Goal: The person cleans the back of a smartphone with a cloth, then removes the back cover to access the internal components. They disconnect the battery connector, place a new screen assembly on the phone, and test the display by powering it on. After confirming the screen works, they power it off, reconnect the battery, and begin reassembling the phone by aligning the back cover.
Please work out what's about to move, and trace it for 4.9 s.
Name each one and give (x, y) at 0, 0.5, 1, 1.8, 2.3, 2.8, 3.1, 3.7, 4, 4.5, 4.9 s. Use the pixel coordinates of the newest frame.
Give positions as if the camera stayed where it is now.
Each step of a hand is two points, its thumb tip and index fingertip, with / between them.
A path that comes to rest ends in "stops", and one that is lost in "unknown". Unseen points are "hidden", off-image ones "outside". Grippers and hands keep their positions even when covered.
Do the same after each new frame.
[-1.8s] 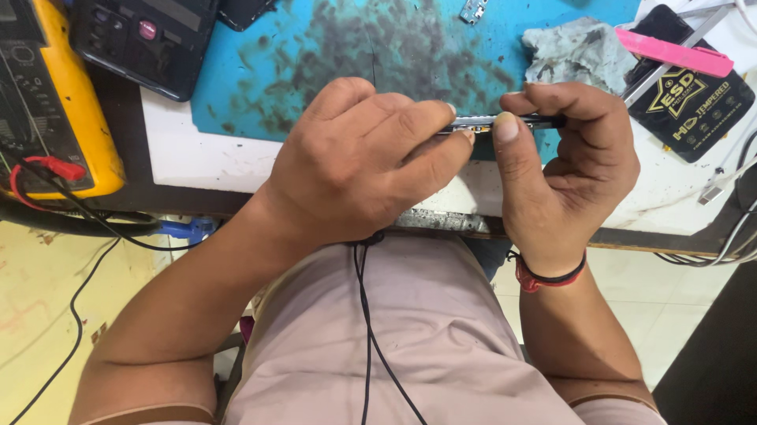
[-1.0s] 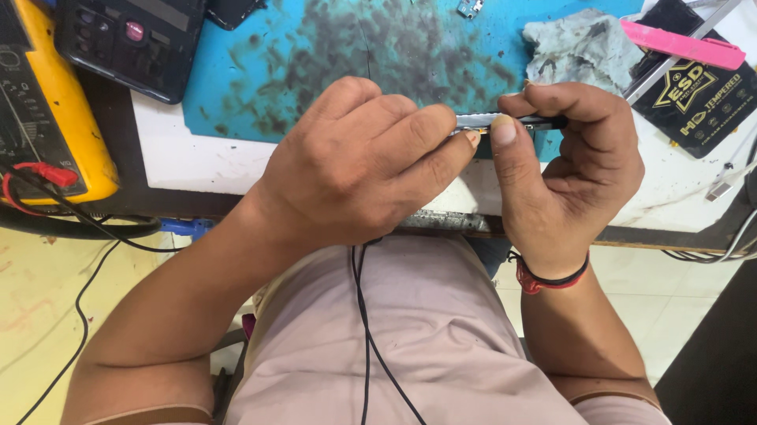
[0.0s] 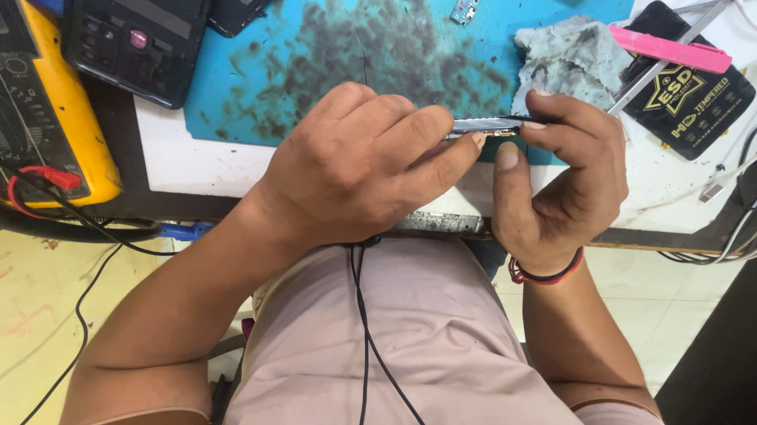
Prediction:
white phone midframe with black rim: (473, 126) (473, 128) (474, 129) (478, 129) (481, 137) (391, 96) (388, 113) (361, 97) stops
grey cleaning cloth: (571, 61) (571, 61) (571, 61) (571, 61) (571, 61) (571, 61) (571, 61) (571, 59) (570, 57) outside outside
left hand: (437, 162)/(471, 138) (441, 155)/(477, 136) (446, 160)/(477, 138) (434, 153)/(451, 132) (426, 137)/(468, 84) (399, 180)/(413, 137) (412, 199)/(425, 160) (395, 151)/(339, 37) (386, 146)/(333, 49) (383, 139)/(320, 28) (374, 135)/(324, 50)
right hand: (510, 142)/(531, 129) (505, 143)/(528, 131) (506, 145)/(528, 133) (485, 156)/(486, 143) (497, 176)/(551, 157) (488, 109)/(482, 83) (468, 84)/(463, 73) (578, 85)/(594, 71) (564, 91)/(597, 62) (698, 62)/(715, 55) outside

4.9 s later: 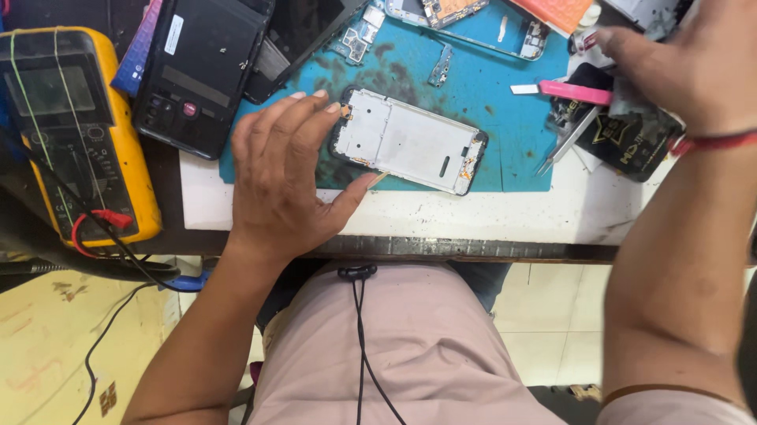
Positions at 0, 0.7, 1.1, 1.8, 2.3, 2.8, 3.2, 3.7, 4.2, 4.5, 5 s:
grey cleaning cloth: (666, 67) (670, 82) (674, 96) stops
phone screen assembly with black ribbon: (648, 14) (626, 23) (433, 179) (441, 173) (439, 175) (436, 171) (425, 163) (414, 147) (557, 58) (550, 54) (589, 79)
orange flex cable: hidden (623, 29) (441, 191) (441, 205) (438, 217) (448, 235) (455, 264) (500, 321) (525, 266) (523, 258) (471, 200)
left hand: (373, 175)/(332, 112) (324, 163)/(354, 96) (411, 87)/(495, 146) (393, 171)/(410, 130) (391, 188)/(393, 144) (370, 139)/(459, 136) (360, 140)/(452, 127) (350, 132)/(444, 126) (533, 43)/(541, 33) (525, 120)/(536, 88) (367, 64)/(351, 13)
right hand: (619, 30)/(657, 9) (649, 95)/(682, 34) (513, 197)/(530, 93) (452, 169)/(470, 141) (451, 184)/(464, 177) (453, 260)/(472, 262) (460, 300)/(484, 301) (522, 329)/(543, 316) (553, 246)/(549, 242) (544, 228)/(539, 223) (496, 199)/(493, 181)

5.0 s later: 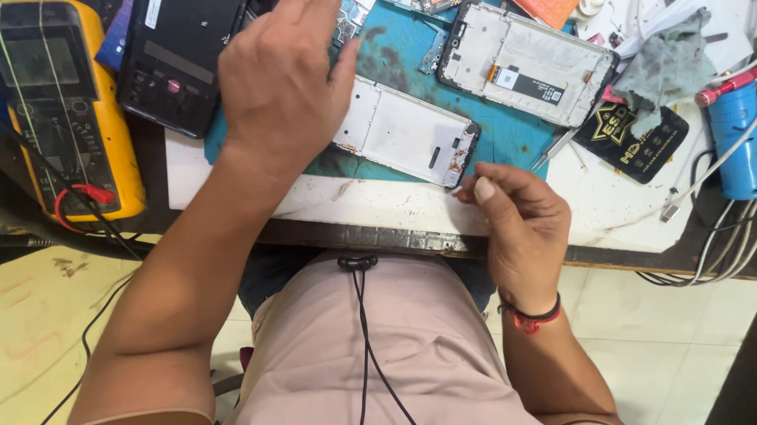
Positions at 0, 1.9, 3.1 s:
phone motherboard with copper shield: (438, 4) (412, 10) (442, 60)
left hand: (362, 49)/outside (379, 26)/(369, 24) (341, 179)/(343, 169)
right hand: (489, 188)/(485, 170) (522, 136)/(504, 117) (420, 150)/(428, 134)

